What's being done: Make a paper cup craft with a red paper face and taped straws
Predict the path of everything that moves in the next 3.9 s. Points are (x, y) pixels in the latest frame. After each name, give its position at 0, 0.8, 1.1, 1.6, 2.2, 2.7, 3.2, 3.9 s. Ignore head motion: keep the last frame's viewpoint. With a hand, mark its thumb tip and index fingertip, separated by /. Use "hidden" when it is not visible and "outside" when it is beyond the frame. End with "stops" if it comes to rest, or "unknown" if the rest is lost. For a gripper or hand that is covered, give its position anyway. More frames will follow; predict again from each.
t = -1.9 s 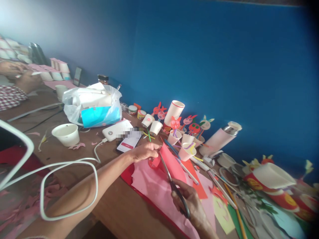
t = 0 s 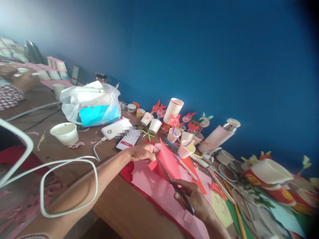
black-handled scissors: (175, 187) (196, 177) (204, 178) (209, 181) (205, 189) (217, 200) stops
red paper sheet: (167, 163) (171, 163) (172, 164) (169, 168) (167, 169) (166, 168) (168, 166) (174, 161)
left hand: (156, 161)/(160, 163) (160, 153)/(166, 147) (161, 145)/(165, 138) (160, 146)/(165, 137) (159, 145)/(164, 136) (161, 147)/(165, 140) (162, 145)/(166, 141) (158, 143)/(162, 139)
right hand: (173, 193)/(168, 185) (194, 185)/(186, 173) (199, 177)/(197, 168) (208, 190)/(208, 182) (208, 193)/(203, 188) (193, 171)/(189, 171) (173, 156)/(173, 161) (190, 169)/(188, 173)

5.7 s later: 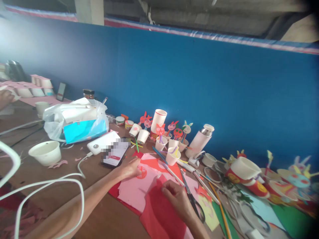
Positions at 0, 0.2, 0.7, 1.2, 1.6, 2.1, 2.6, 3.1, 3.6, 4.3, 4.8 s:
red paper sheet: (160, 214) (160, 213) (167, 218) stops
clear tape roll: hidden (142, 174) (159, 174) (168, 188) (168, 190) (168, 191) (167, 193) (168, 193) (159, 175) (164, 185) hidden
small red paper strip: hidden (139, 156) hidden hidden hidden (168, 177) (168, 177) (168, 178) (159, 163) (162, 169) (160, 170)
right hand: (164, 189)/(164, 194) (162, 191)/(161, 196) (173, 177)/(172, 184) (175, 176)/(174, 183) (172, 178)/(172, 184) (171, 179)/(171, 185) (172, 182)/(171, 188) (172, 181)/(171, 188) (182, 174)/(179, 179) (171, 178)/(171, 187) (187, 181)/(183, 184)

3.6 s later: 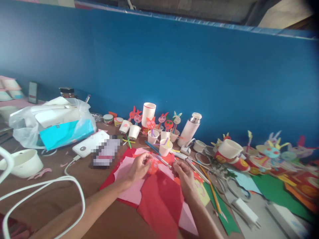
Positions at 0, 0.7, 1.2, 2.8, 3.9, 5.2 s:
black-handled scissors: (192, 190) (192, 190) (192, 190) (172, 171) (150, 186) (149, 185)
clear tape roll: (153, 168) (157, 176) hidden (153, 176) stops
small red paper strip: (151, 157) (155, 162) (153, 163) (145, 157) (149, 164) (149, 164)
left hand: (151, 161)/(152, 160) (157, 165)/(157, 168) (155, 164)/(151, 167) (149, 159)/(147, 163) (151, 161)/(148, 166) (151, 162)/(149, 167)
right hand: (174, 164)/(171, 168) (163, 169)/(164, 177) (179, 168)/(176, 172) (177, 176)/(171, 165) (158, 194)/(153, 185) (158, 193)/(153, 184)

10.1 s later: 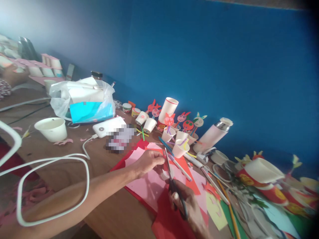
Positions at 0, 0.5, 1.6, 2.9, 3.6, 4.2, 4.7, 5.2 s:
left hand: (167, 161)/(166, 165) (167, 161)/(166, 164) (165, 162)/(164, 164) (163, 164)/(163, 167) (163, 164)/(162, 166) stops

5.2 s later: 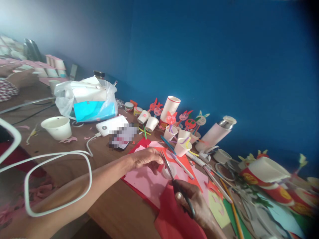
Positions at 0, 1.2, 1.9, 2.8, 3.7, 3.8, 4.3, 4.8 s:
black-handled scissors: (175, 182) (175, 182) (219, 190) (214, 203) (215, 197) stops
small red paper strip: (162, 156) (162, 156) (161, 153) (162, 153) (165, 166) (166, 165) (167, 167) (169, 167)
left hand: (163, 163)/(164, 165) (163, 162)/(162, 165) (164, 153)/(161, 158) (163, 154)/(160, 158) (165, 162)/(162, 167) (165, 163)/(162, 167) (168, 162)/(166, 169) (170, 162)/(168, 167)
right hand: (177, 192)/(167, 187) (176, 190)/(169, 184) (212, 191)/(212, 183) (222, 211)/(216, 204) (168, 168)/(170, 174) (169, 169)/(170, 174) (171, 171)/(171, 176) (171, 171)/(172, 177)

